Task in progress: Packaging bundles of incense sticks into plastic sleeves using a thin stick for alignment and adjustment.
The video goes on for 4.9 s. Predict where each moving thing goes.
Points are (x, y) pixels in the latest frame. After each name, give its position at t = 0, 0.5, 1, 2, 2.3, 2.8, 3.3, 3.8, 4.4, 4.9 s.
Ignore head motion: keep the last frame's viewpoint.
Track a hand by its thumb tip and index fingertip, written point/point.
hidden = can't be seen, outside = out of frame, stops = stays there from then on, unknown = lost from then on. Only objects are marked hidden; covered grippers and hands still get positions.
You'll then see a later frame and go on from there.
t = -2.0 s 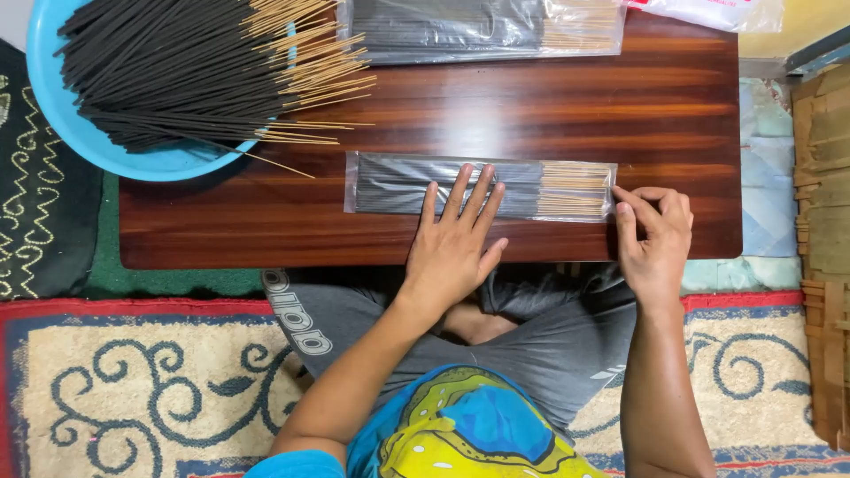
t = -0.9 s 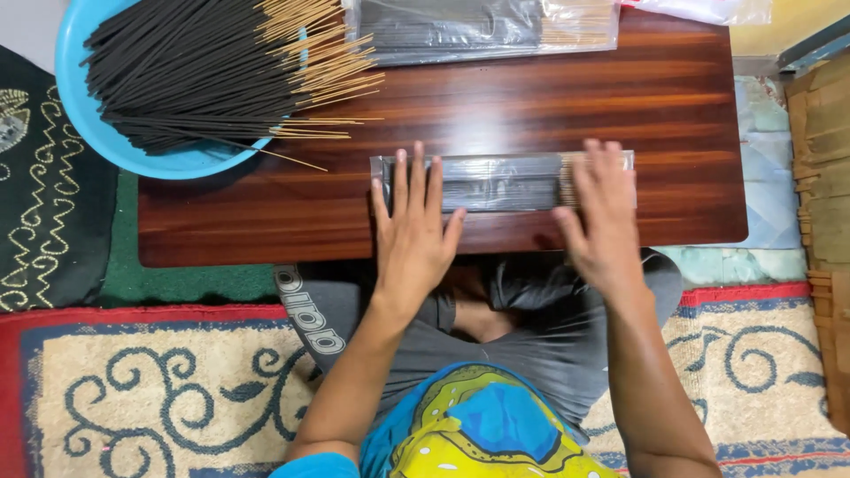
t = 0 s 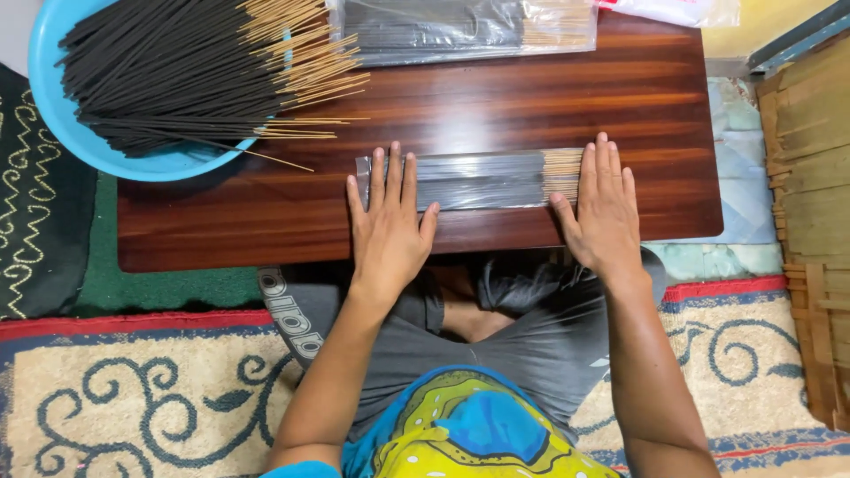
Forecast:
left hand: (436, 207)/(410, 157) (517, 219)/(486, 163) (441, 207)/(411, 158) (541, 207)/(505, 149) (556, 223)/(517, 156) (442, 205)/(402, 155) (440, 206)/(403, 155) (479, 202)/(438, 149) (464, 204)/(415, 152) (440, 213)/(401, 153)
right hand: (551, 195)/(590, 146) (553, 194)/(592, 147) (487, 210)/(508, 147) (554, 188)/(588, 139) (556, 189)/(589, 140) (517, 186)/(545, 132) (475, 217)/(495, 155) (562, 194)/(598, 145) (565, 193)/(599, 145) (404, 232)/(414, 158)

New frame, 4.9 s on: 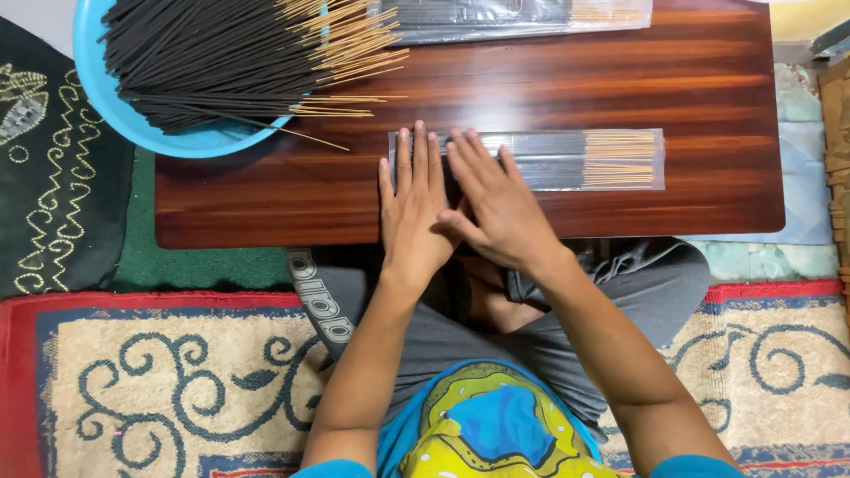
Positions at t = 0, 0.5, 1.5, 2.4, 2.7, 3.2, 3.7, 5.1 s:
left hand: (469, 201)/(433, 136) (474, 192)/(431, 136) (477, 195)/(429, 136) (467, 195)/(424, 134) (483, 190)/(430, 134) (571, 201)/(531, 131) (473, 192)/(436, 133) (531, 202)/(490, 137)
right hand: (433, 218)/(447, 142) (590, 184)/(623, 126) (605, 177)/(645, 129) (582, 179)/(613, 121) (604, 178)/(644, 126) (595, 176)/(638, 125) (539, 180)/(558, 119) (593, 189)/(633, 136)

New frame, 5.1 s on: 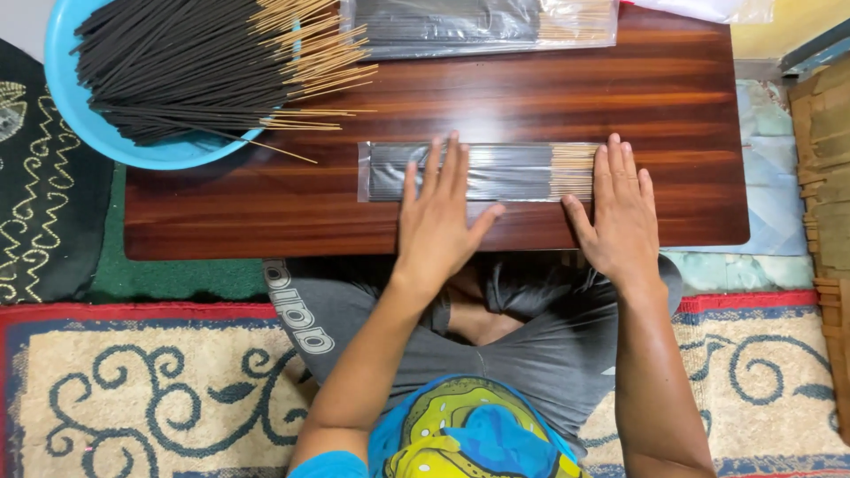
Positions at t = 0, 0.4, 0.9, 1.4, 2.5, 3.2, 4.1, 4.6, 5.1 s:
black incense stick with bamboo end: hidden hidden hidden hidden (297, 83) (453, 170) (447, 178) stops
left hand: (503, 209)/(463, 148) (425, 205)/(383, 149) (200, 141)/(189, 125) (208, 77)/(204, 70) (277, 135)/(266, 128) (467, 177)/(470, 171) (474, 183)/(477, 173) stops
right hand: (563, 197)/(600, 147) (564, 197)/(589, 148) (372, 112)/(355, 93) (298, 45)/(281, 41) (392, 67)/(393, 69) (563, 171)/(555, 177) (592, 168)/(582, 180) (599, 160)/(584, 168) (607, 161)/(593, 172)

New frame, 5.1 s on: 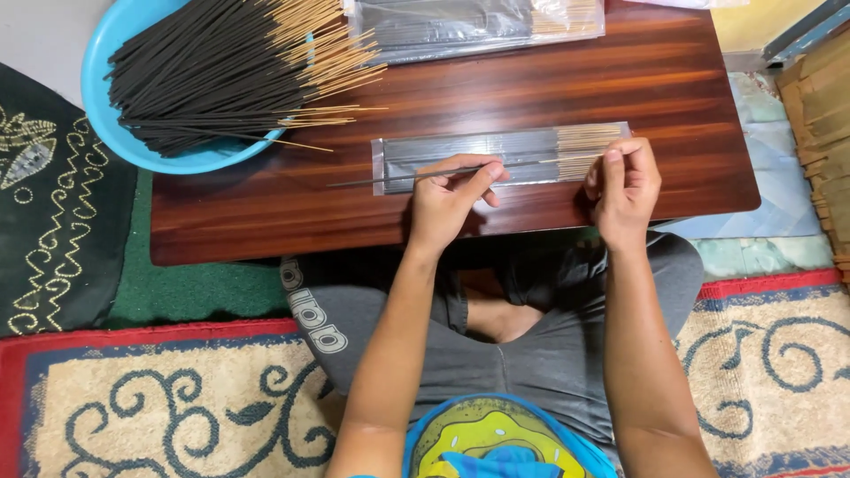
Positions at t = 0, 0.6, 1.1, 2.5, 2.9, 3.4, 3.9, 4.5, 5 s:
black incense stick with bamboo end: (464, 170) (461, 173) (459, 173) (506, 163) (524, 157) (551, 156) (550, 155) (578, 158) (594, 154)
left hand: (501, 169)/(501, 160) (501, 169)/(502, 160) (502, 170)/(503, 163) (495, 170)/(497, 158) (484, 165)/(485, 154) (481, 162)/(482, 152) (484, 160)/(484, 152) (493, 169)/(495, 160) (484, 161)/(484, 153)
right hand: (617, 145)/(605, 157) (616, 148)/(605, 161) (613, 145)/(601, 161) (644, 149)/(638, 152) (661, 149)/(655, 152) (664, 150)/(657, 156) (665, 151)/(653, 152) (648, 149)/(642, 154) (673, 149)/(663, 155)

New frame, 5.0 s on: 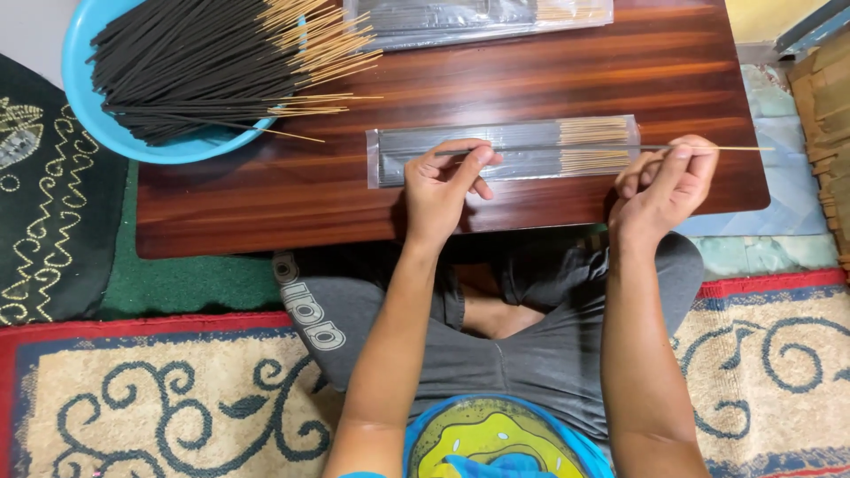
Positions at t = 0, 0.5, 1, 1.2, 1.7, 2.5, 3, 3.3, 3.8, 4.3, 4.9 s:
black incense stick with bamboo end: (604, 147) (601, 147) (593, 142) (614, 144) (616, 139) (611, 145) (583, 145) (559, 146) (525, 151) (510, 153) (510, 153)
right hand: (688, 143)/(677, 150) (685, 143)/(675, 149) (677, 128)/(673, 140) (698, 134)/(692, 144) (700, 128)/(691, 138) (698, 128)/(681, 139) (663, 133)/(666, 141) (669, 131)/(666, 141) (655, 136)/(655, 147) (639, 139)/(641, 147) (654, 139)/(646, 153)

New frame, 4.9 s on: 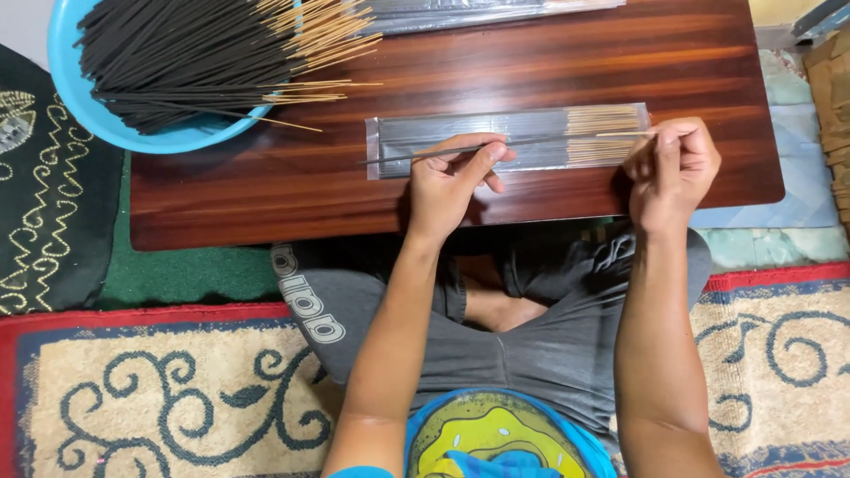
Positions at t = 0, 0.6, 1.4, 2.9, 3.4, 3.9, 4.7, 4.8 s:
black incense stick with bamboo end: (519, 141) (465, 153) (459, 153) (454, 150) (442, 146) (450, 152) (451, 153) (492, 145)
left hand: (499, 153)/(501, 139) (515, 156)/(516, 145) (516, 155)/(518, 146) (518, 155)/(518, 144) (517, 157)/(516, 146) (516, 159)/(518, 149) (520, 160)/(521, 149) (503, 149)/(505, 138)
right hand: (669, 128)/(660, 142) (604, 137)/(601, 162) (602, 143)/(596, 166) (591, 146)/(588, 166) (573, 159)/(577, 167) (582, 155)/(585, 169) (579, 154)/(586, 176) (628, 132)/(622, 152)

